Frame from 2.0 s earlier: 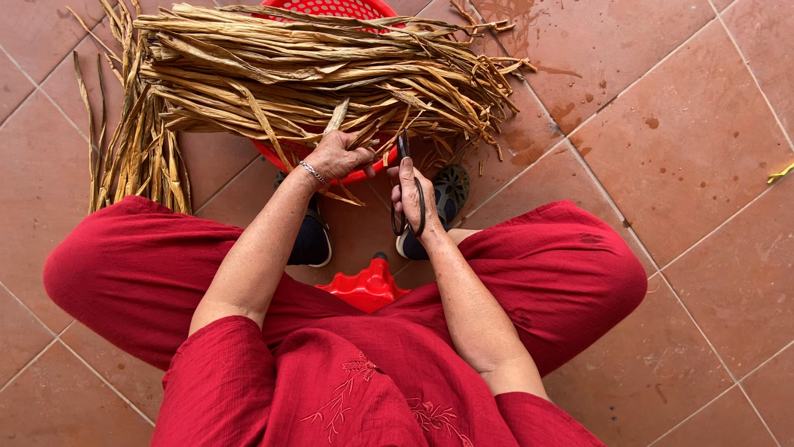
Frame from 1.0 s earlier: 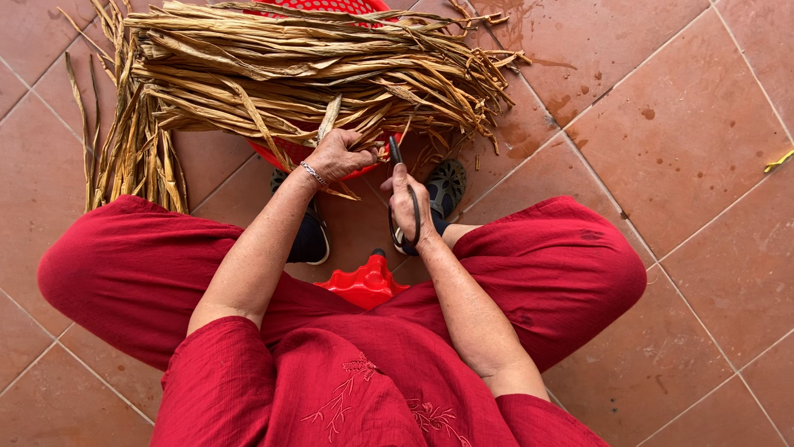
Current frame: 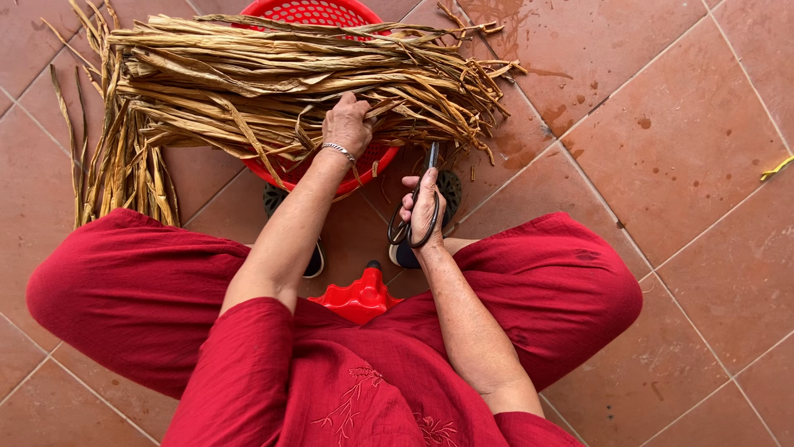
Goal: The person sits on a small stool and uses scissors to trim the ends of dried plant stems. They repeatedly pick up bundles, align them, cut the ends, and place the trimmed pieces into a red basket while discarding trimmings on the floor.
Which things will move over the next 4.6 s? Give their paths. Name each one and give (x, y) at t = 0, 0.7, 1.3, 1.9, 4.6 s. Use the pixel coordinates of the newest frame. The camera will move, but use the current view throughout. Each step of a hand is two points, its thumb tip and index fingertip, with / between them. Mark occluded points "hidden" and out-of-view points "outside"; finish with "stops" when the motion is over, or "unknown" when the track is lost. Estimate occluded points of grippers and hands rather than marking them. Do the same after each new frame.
black metal scissors: (422, 199) (395, 190) (375, 212) (386, 219) (282, 212)
few dried plant stems: (366, 112) (327, 159) (339, 175) (333, 157) hidden
left hand: (375, 119)/(369, 113) (342, 183)/(347, 172) (374, 152)/(375, 151) (358, 137)/(363, 138) outside
right hand: (438, 170)/(407, 181) (396, 162)/(377, 178) (352, 215)/(360, 202) (367, 204)/(368, 192) (231, 40)/outside

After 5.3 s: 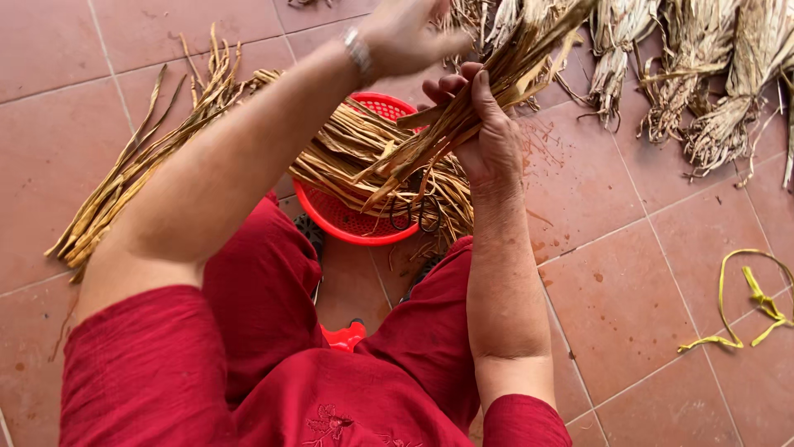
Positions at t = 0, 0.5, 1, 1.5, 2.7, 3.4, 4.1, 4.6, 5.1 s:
bundle of dried plant stems: (484, 93) (470, 110) (461, 117) (466, 118) (475, 133) (475, 145) (459, 126) (473, 141) (453, 119)
left hand: (459, 58)/(451, 57) (414, 122)/(418, 112) (416, 124)/(422, 125) (421, 107)/(425, 113) (410, 160)/(418, 160) (375, 156)/(385, 165) (305, 115)/(309, 113) (185, 12)/(190, 34) (427, 128)/(432, 114)
right hand: (486, 78)/(466, 71) (492, 85)/(480, 72) (497, 84)/(482, 71) (491, 85)/(473, 75) (552, 90)/(532, 76) (645, 122)/(626, 99) (629, 126)/(621, 116) (643, 138)/(635, 123) (528, 89)/(509, 81)

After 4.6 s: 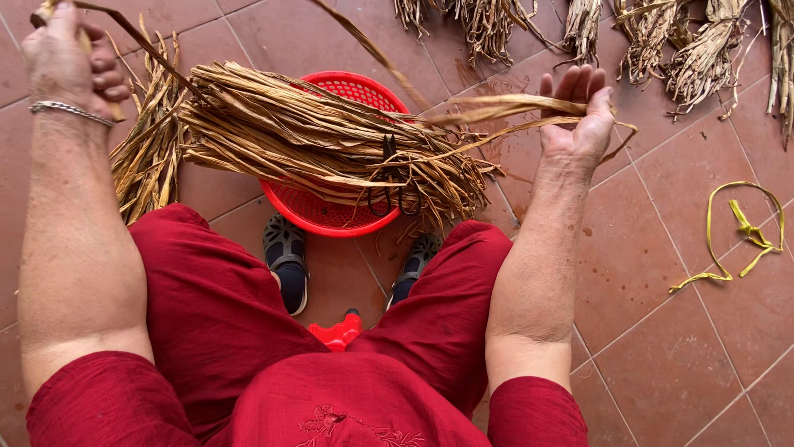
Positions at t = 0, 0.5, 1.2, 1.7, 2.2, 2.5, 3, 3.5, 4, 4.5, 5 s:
bundle of dried plant stems: (434, 114) (410, 93) (414, 100) (348, 47) (401, 119) (412, 122) (361, 87) (356, 99) (298, 126) (303, 150) (74, 161)
left hand: (85, 7)/(96, 32) (381, 107)/(385, 90) (368, 134)/(381, 124) (346, 74)/(349, 85) (378, 140)/(384, 145) (372, 143)/(376, 148) (347, 106)/(344, 112) (341, 110)/(343, 137) (277, 119)/(290, 136) (237, 198)/(255, 180) (88, 248)/(83, 224)
right hand: (611, 87)/(600, 72) (485, 50)/(463, 43) (504, 37)/(477, 33) (506, 33)/(451, 72) (613, 55)/(545, 25) (673, 61)/(611, 34) (507, 68)/(502, 105) (392, 45)/(362, 61) (329, 58)/(282, 84) (346, 76)/(344, 66) (142, 35)/(183, 34)

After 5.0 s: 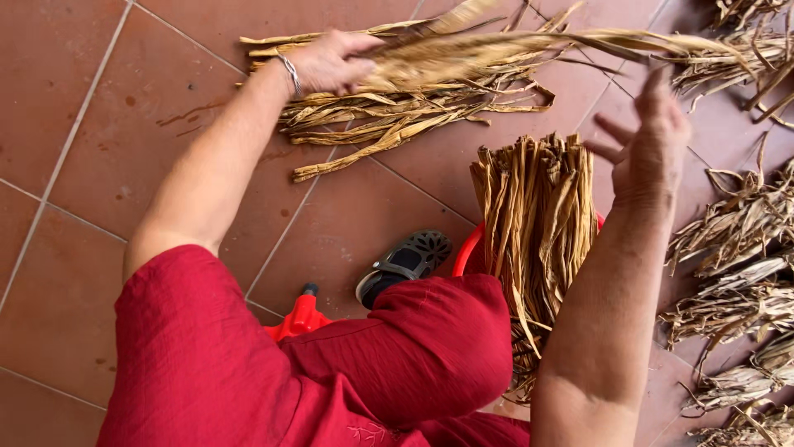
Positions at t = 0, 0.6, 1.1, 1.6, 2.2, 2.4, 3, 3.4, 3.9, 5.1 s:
bundle of dried plant stems: (478, 52) (392, 19) (375, 36) (375, 36) (375, 36) (375, 36) (375, 36) (375, 36) (375, 36) hidden
left hand: (367, 73)/(384, 51) (295, 52)/(303, 16) (319, 99)/(307, 106) (326, 100)/(312, 102) (294, 94)/(286, 95) (274, 97)/(265, 99) (321, 124)/(304, 120) (296, 125)/(287, 122) (322, 153)/(315, 137) (313, 164)/(309, 147)
right hand: (655, 84)/(644, 92) (578, 242)/(573, 239) (529, 273)/(529, 264) (525, 296)/(526, 288) (544, 306)/(546, 299) (544, 308)/(545, 301) (546, 309)/(546, 302) (549, 310)/(548, 303) stops

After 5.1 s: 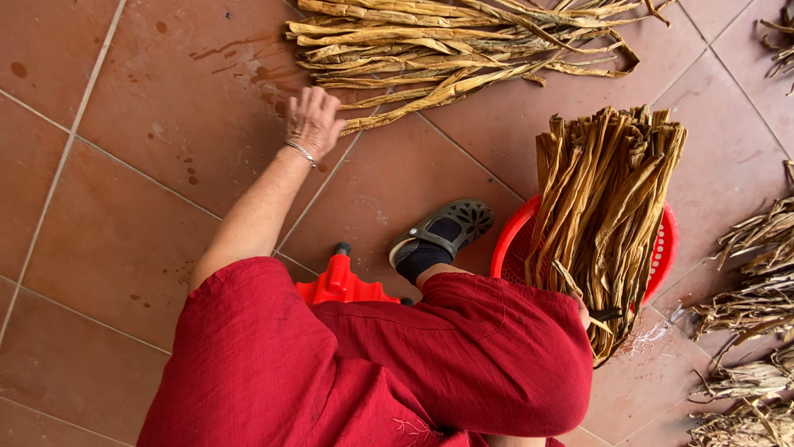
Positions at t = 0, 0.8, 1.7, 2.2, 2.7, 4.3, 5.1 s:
black metal scissors: (603, 315) (603, 315) (603, 315) (603, 315) (603, 315) (604, 428) outside
single dried plant stem: hidden hidden (612, 269) (649, 263) (673, 256) hidden (667, 117)
left hand: (338, 126)/(334, 107) (332, 114)/(335, 100) (626, 225)/(626, 219) (672, 264)/(659, 259) (770, 128)/(760, 130) unknown
right hand: (573, 306)/(572, 297) (570, 317)/(579, 314) (587, 296)/(594, 296) (616, 286)/(614, 280) (630, 332)/(628, 328) (603, 411)/(601, 424) outside

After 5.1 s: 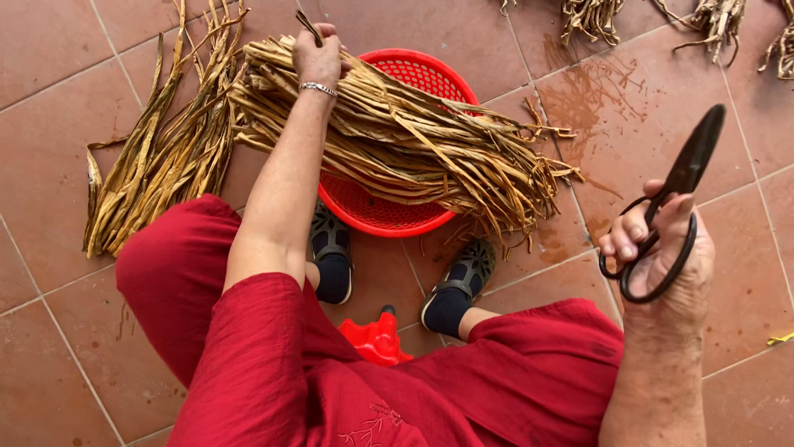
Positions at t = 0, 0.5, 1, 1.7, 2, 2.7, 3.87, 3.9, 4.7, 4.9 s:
black metal scissors: (666, 209) (647, 191) (639, 193) (458, 206) (456, 197) (451, 241) stops
bundle of dried plant stems: hidden hidden (373, 93) (389, 95) (407, 80) (532, 128) (449, 155) stops
left hand: (328, 42)/(327, 31) (383, 79)/(380, 59) (379, 104)/(377, 90) (418, 122)/(403, 94) (435, 96)/(425, 88) (455, 192)/(471, 161) (417, 193)/(425, 186) (417, 194)/(425, 185) (418, 201)/(426, 177) (420, 204)/(427, 181)
right hand: (694, 207)/(655, 206) (660, 190)/(633, 194) (645, 194)/(627, 185) (457, 222)/(468, 190) (462, 219)/(467, 189) (599, 96)/(567, 90) (459, 188)/(454, 170) (456, 189)/(452, 171) (462, 179)/(461, 168) (450, 185)/(447, 179)

